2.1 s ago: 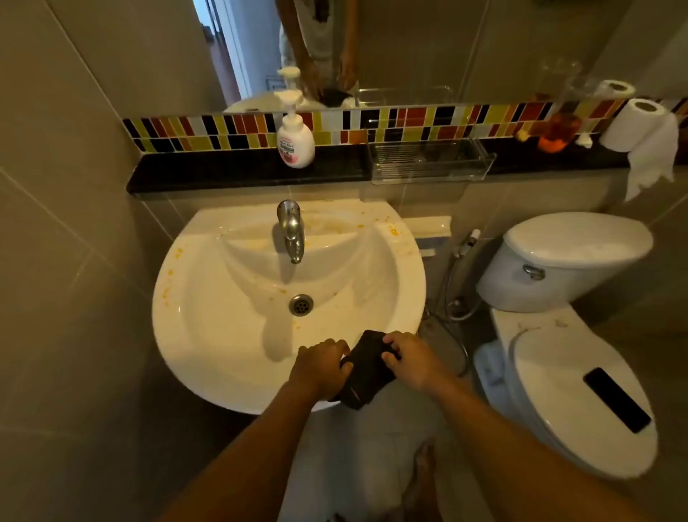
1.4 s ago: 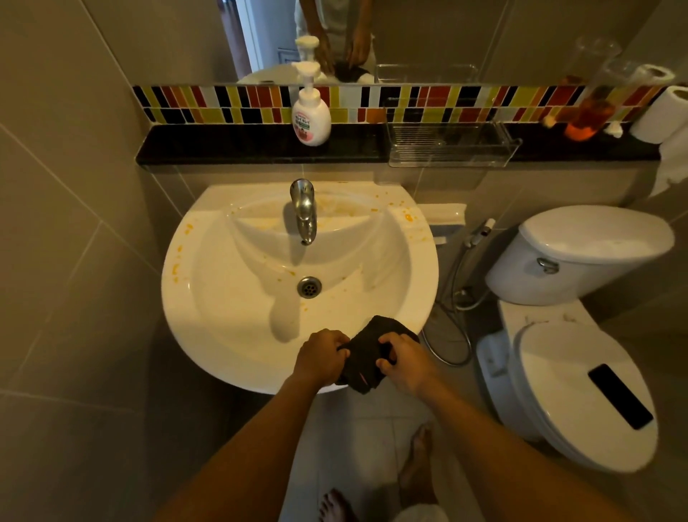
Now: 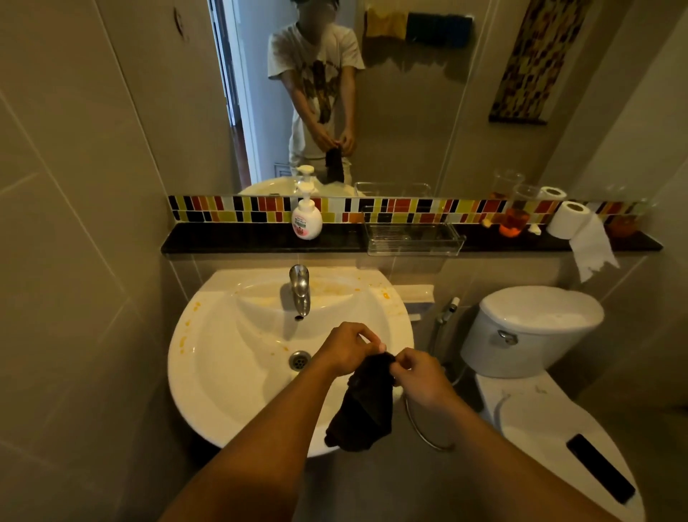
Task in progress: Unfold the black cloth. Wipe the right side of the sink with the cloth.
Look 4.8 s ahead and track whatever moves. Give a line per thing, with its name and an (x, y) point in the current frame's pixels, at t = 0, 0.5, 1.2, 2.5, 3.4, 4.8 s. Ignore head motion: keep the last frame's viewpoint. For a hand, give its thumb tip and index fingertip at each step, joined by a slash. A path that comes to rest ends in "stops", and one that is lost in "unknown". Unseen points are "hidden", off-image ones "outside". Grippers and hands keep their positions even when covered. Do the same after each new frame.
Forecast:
black cloth: (363, 404) (402, 354) (400, 358) (391, 351) (379, 330) (374, 300)
left hand: (384, 346)/(378, 345) (370, 336)/(370, 331) (369, 331)/(370, 326) (374, 330)/(368, 323) (391, 378)/(374, 356) (420, 355)/(390, 330)
right hand: (391, 366)/(390, 371) (426, 310)/(425, 316) (455, 347)/(447, 347) (429, 324)/(435, 317) (385, 338)/(395, 314) (387, 301)/(381, 287)

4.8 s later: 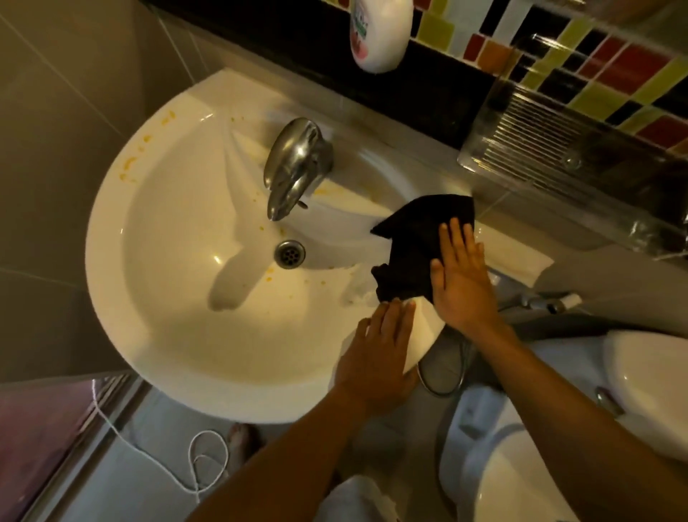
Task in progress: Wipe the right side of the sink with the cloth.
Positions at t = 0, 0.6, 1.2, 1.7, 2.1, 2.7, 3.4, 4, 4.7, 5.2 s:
black cloth: (419, 243) (416, 218) (420, 202) (392, 184) (378, 210) (355, 205) (379, 210) (393, 219) (368, 205) (381, 205)
left hand: (423, 371)/(406, 307) (391, 262)/(384, 230) (323, 150)/(318, 113) stops
right hand: (437, 259)/(447, 227) (422, 212)/(427, 184) (379, 187)/(381, 157) (337, 181)/(336, 153) (320, 204)/(332, 187) (340, 187)/(337, 144) (393, 199)/(391, 173) (390, 195)/(395, 168) (320, 189)/(333, 175) (408, 206)/(418, 173)

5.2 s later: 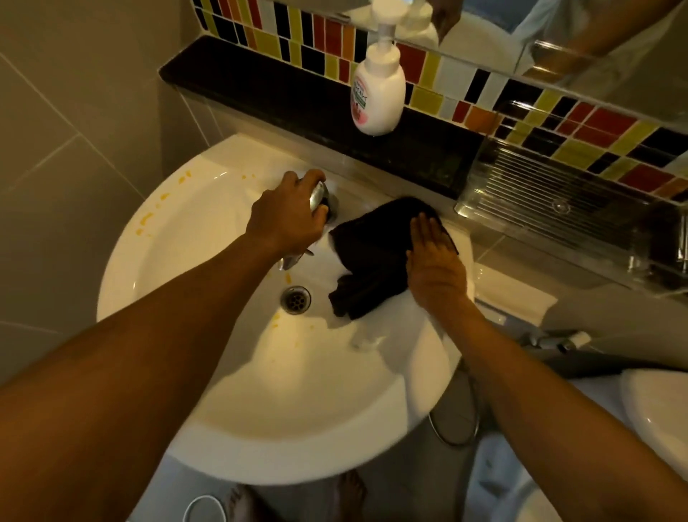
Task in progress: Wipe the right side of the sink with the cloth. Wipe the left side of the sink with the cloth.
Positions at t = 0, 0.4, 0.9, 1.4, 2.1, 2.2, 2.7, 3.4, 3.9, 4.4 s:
black cloth: (385, 252) (415, 281) (398, 267) (362, 248) (341, 258) (350, 262) (404, 275) (415, 327) (412, 336) (412, 337)
left hand: (325, 206)/(320, 174) (325, 206)/(321, 172) (326, 207)/(321, 173) (326, 204)/(319, 171) (324, 207)/(319, 174) (323, 207)/(320, 175) (326, 207)/(318, 172) (347, 223)/(326, 158) (355, 309)/(368, 277) (356, 328)/(368, 291)
right hand: (410, 252)/(419, 221) (446, 305)/(469, 280) (412, 249)/(425, 217) (344, 229)/(332, 198) (341, 267)/(337, 233) (358, 278)/(353, 230) (431, 284)/(437, 241) (428, 351)/(454, 318) (457, 336)/(470, 328) (463, 329)/(458, 317)

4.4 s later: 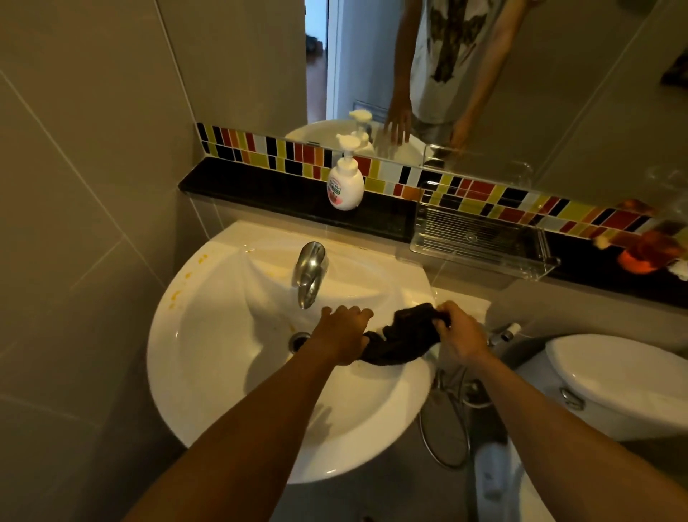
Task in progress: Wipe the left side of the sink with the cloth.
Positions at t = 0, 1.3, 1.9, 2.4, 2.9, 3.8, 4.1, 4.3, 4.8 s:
black cloth: (405, 336) (133, 363) (134, 397) (157, 375) (159, 371) (199, 280) (232, 253) (247, 250) (263, 255)
left hand: (368, 335)/(369, 310) (19, 343)/(31, 340) (38, 391)/(49, 388) (83, 355)/(84, 358) (134, 415)/(138, 413) (171, 317)/(154, 318) (173, 313)/(155, 313) stops
right hand: (436, 321)/(431, 314) (191, 308)/(184, 299) (189, 362)/(196, 348) (193, 326)/(199, 314) (140, 385)/(142, 353) (169, 274)/(175, 254) (225, 238)/(234, 222) (250, 245)/(260, 227) (246, 261)/(269, 246)

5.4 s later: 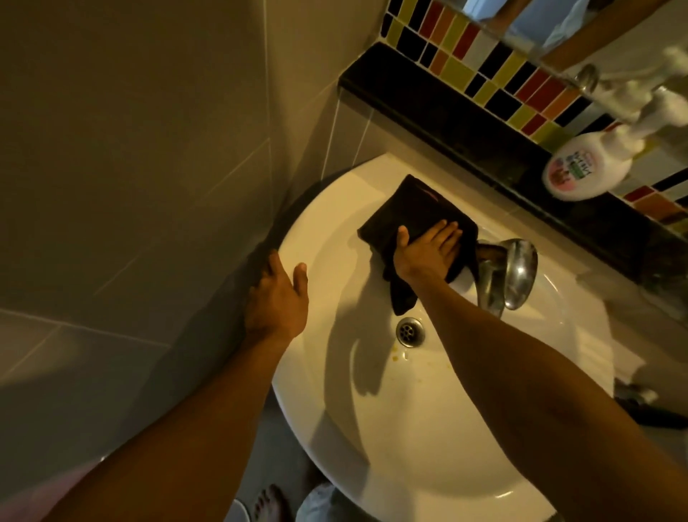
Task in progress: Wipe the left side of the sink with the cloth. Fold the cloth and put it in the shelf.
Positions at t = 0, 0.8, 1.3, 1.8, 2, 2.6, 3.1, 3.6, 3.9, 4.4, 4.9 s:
black cloth: (415, 231) (411, 220) (408, 213) (375, 209) (391, 225) (513, 330) (520, 351) (379, 375) (346, 421) (383, 490) outside
left hand: (300, 266)/(269, 254) (300, 267)/(269, 251) (300, 266)/(272, 256) (291, 267)/(268, 253) (292, 266)/(268, 252) (294, 268)/(269, 254) (293, 265)/(273, 252) (237, 315)/(242, 310) (306, 324)/(319, 318) (409, 393)/(429, 385) (586, 361)/(640, 364)

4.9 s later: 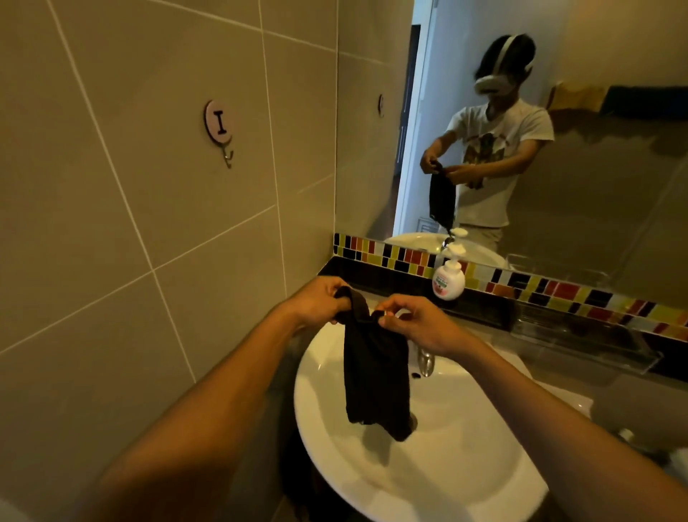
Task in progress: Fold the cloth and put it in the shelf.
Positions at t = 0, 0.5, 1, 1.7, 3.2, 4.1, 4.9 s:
black cloth: (376, 366) (370, 300) (360, 318) (372, 339) (380, 344) (424, 318) (403, 282)
left hand: (356, 302)/(359, 297) (338, 250)/(338, 245) (330, 247)/(329, 247) (309, 277)/(302, 280) (365, 268)/(382, 262) (399, 310)/(402, 304) (404, 214)/(398, 197)
right hand: (380, 317)/(372, 314) (413, 271)/(414, 266) (429, 301)/(419, 297) (443, 281)/(434, 286) (386, 266)/(386, 249) (439, 246)/(421, 235) (468, 224)/(468, 212)

